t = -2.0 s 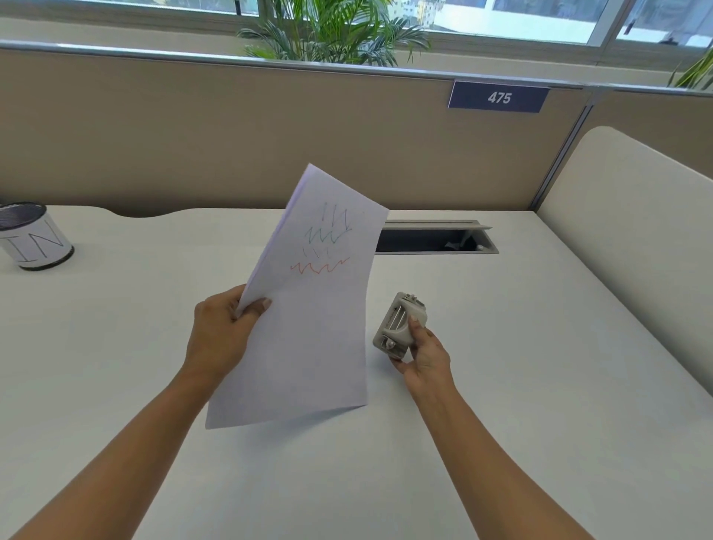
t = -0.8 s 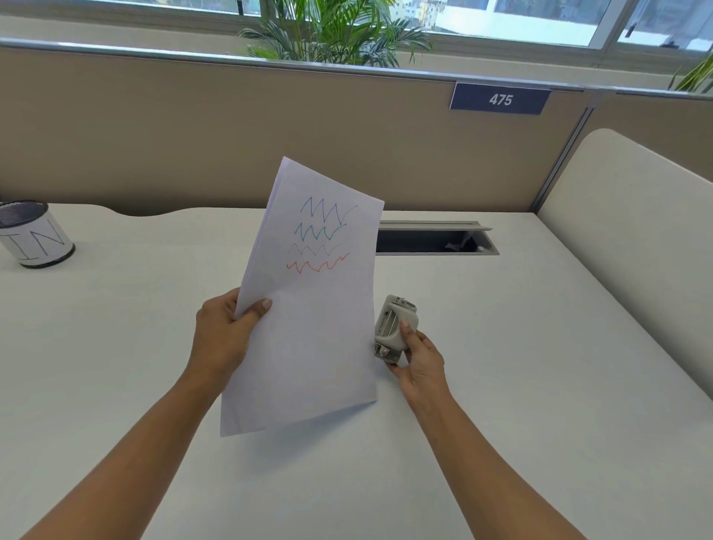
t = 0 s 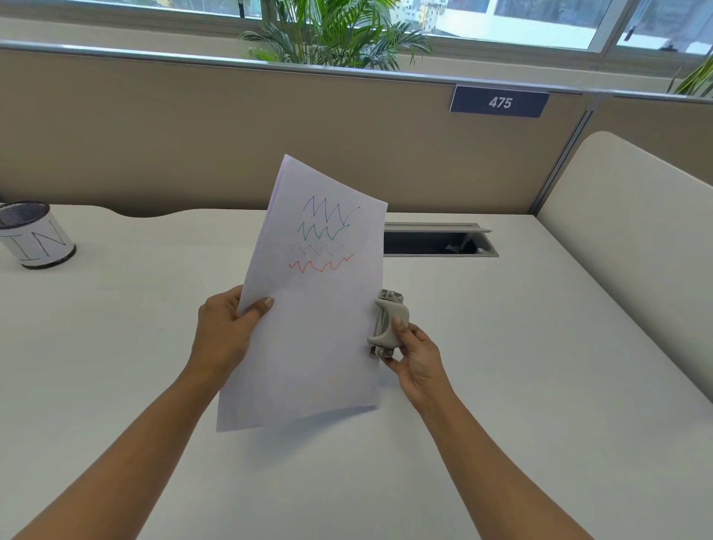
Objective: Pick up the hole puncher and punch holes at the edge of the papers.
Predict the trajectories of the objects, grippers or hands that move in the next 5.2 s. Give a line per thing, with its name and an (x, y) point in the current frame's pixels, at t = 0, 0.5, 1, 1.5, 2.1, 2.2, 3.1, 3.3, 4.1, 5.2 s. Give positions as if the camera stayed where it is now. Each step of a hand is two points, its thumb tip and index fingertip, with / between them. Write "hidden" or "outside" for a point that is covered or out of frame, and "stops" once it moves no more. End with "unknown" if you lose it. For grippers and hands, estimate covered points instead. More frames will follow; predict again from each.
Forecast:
white papers with colored zigzags: (311, 310) (311, 311) (312, 312) (319, 303) (316, 306) (317, 308) (329, 370) (331, 373) stops
gray hole puncher: (388, 323) (385, 323) (389, 323) (398, 323) (397, 322) (395, 323) (392, 340) (392, 342) stops
left hand: (269, 295)/(272, 288) (269, 297)/(272, 290) (268, 296)/(272, 288) (277, 285)/(283, 278) (276, 286)/(280, 279) (277, 290)/(281, 282) (288, 361)/(288, 354) (290, 365)/(290, 358) (296, 368)/(294, 360) (263, 360)/(262, 348)
right hand: (391, 320)/(390, 321) (387, 321)/(383, 318) (394, 320)/(389, 325) (404, 313)/(389, 316) (401, 317)/(391, 316) (400, 317)/(392, 320) (390, 322)/(398, 339) (393, 324)/(395, 341) (403, 332)/(398, 340) (403, 337)/(404, 336)

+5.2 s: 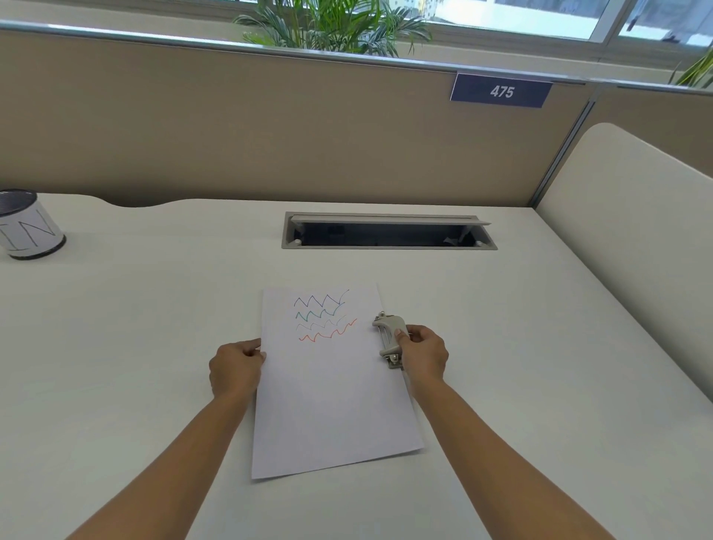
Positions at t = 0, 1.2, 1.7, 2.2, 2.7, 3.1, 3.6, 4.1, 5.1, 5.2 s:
left hand: (259, 354)/(258, 341) (308, 326)/(300, 312) (346, 324)/(326, 299) (347, 328)/(328, 301) (354, 330)/(328, 300) stops
right hand: (401, 330)/(402, 329) (411, 304)/(410, 320) (394, 289)/(397, 306) (401, 299)/(398, 315) (400, 300)/(399, 312) (401, 300)/(400, 312) stops

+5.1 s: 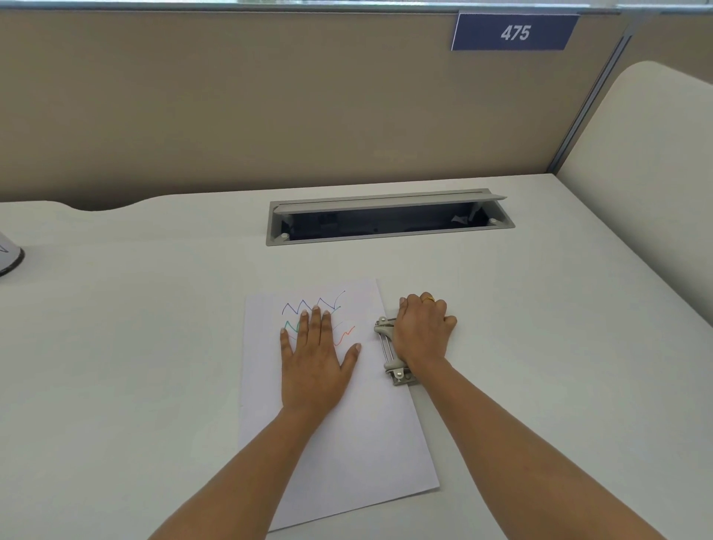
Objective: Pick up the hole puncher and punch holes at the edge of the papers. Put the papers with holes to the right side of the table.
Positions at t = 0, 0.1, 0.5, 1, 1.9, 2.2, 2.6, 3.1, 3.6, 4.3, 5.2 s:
gray hole puncher: (397, 350) (397, 350) (396, 350) (396, 350) (396, 349) (397, 349) (399, 349) (424, 337) (435, 335) stops
left hand: (353, 340)/(321, 305) (353, 340)/(320, 305) (353, 339)/(321, 304) (353, 339)/(321, 304) (353, 339)/(321, 304) (353, 339)/(321, 305) (353, 340)/(321, 305) (352, 340)/(320, 305) (353, 340)/(320, 305) (352, 338)/(321, 305) (284, 360)/(245, 343)
right hand: (409, 298)/(410, 308) (407, 296)/(410, 307) (404, 304)/(402, 309) (405, 302)/(396, 303) (398, 318)/(405, 327) (396, 323)/(399, 337) (396, 322)/(401, 336) (425, 311)/(429, 323) (436, 309)/(442, 316) (377, 353)/(366, 347) (379, 358)/(367, 332)

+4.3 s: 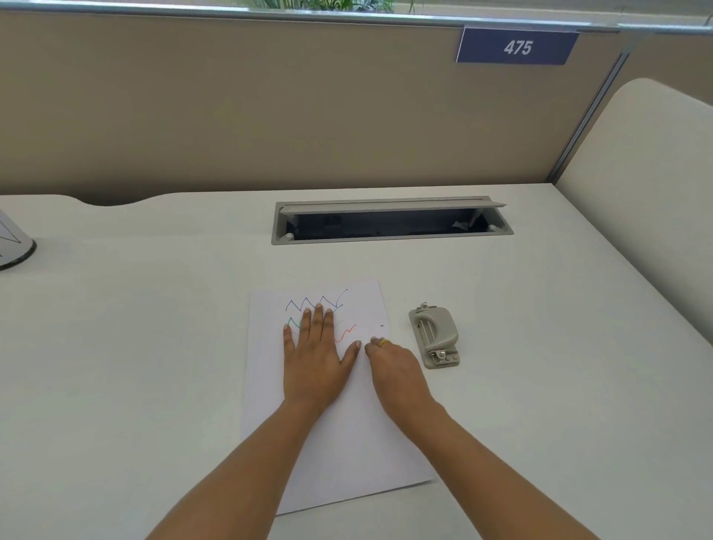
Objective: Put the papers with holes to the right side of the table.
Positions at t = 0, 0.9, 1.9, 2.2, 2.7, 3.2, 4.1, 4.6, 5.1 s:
white papers with colored zigzags: (328, 383) (325, 384) (330, 383) (329, 384) (330, 373) (305, 339) (282, 330) (278, 317) (283, 324)
left hand: (353, 336)/(324, 303) (287, 354)/(250, 337) (268, 354)/(274, 350) (279, 354)/(283, 353) (284, 355)/(288, 348) (249, 335)/(258, 321) (225, 334)/(222, 318) (217, 323)/(216, 309) (225, 328)/(228, 314)
right hand: (377, 351)/(366, 345) (379, 356)/(368, 331) (403, 361)/(390, 343) (405, 363)/(390, 348) (389, 347)/(399, 330) (370, 317)/(370, 305) (345, 322)/(351, 310) (360, 348)/(360, 336) (362, 321)/(360, 316)

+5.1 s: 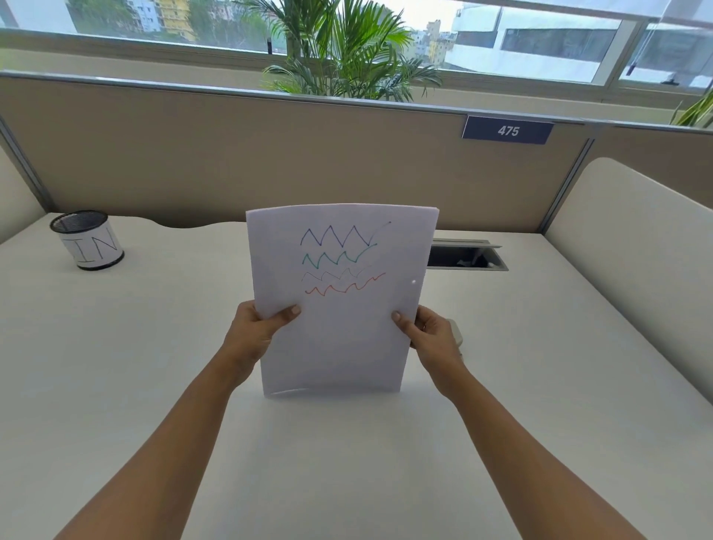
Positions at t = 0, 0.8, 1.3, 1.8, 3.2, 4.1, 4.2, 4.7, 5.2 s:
white papers with colored zigzags: (338, 307) (314, 274) (341, 293) (341, 312) (318, 276) (341, 273) (343, 272) (345, 295) (335, 292)
left hand: (298, 305)/(301, 296) (282, 294)/(282, 277) (247, 288)/(248, 275) (270, 326)/(272, 316) (282, 308)/(279, 304) (296, 305)/(298, 296) (297, 302)/(298, 295) (302, 299)/(301, 290) (294, 289)/(296, 284)
right hand: (394, 310)/(392, 306) (398, 344)/(394, 337) (411, 324)/(414, 314) (412, 322)/(413, 316) (366, 318)/(359, 317) (394, 300)/(392, 289) (394, 300)/(394, 287) (394, 302)/(395, 293) (392, 319)/(396, 312)

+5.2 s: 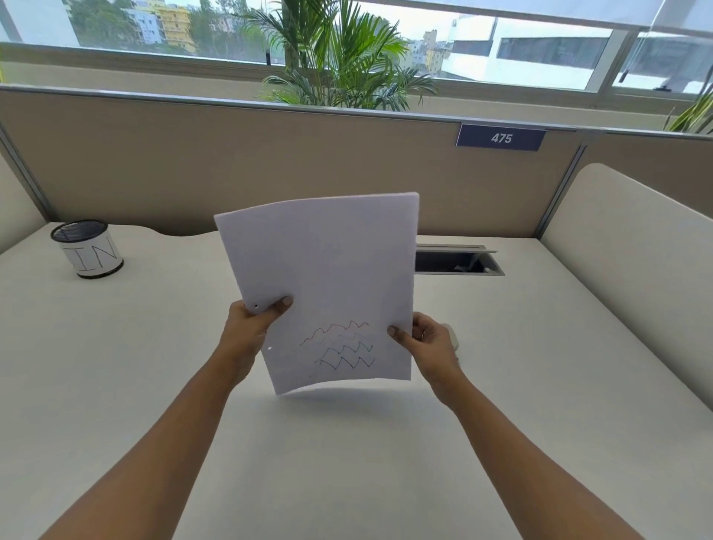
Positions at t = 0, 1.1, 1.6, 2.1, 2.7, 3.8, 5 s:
white papers with colored zigzags: (331, 298) (332, 310) (329, 333) (325, 322) (322, 299) (381, 316) (566, 311)
left hand: (290, 296)/(292, 290) (247, 323)/(247, 304) (261, 342)/(258, 327) (258, 326)/(261, 325) (286, 333)/(278, 333) (329, 336)/(336, 331) (524, 322)/(518, 312)
right hand: (387, 324)/(391, 317) (406, 324)/(407, 315) (401, 332)/(402, 319) (415, 333)/(428, 319) (358, 349)/(350, 353) (442, 352)/(432, 338) (629, 352)/(633, 344)

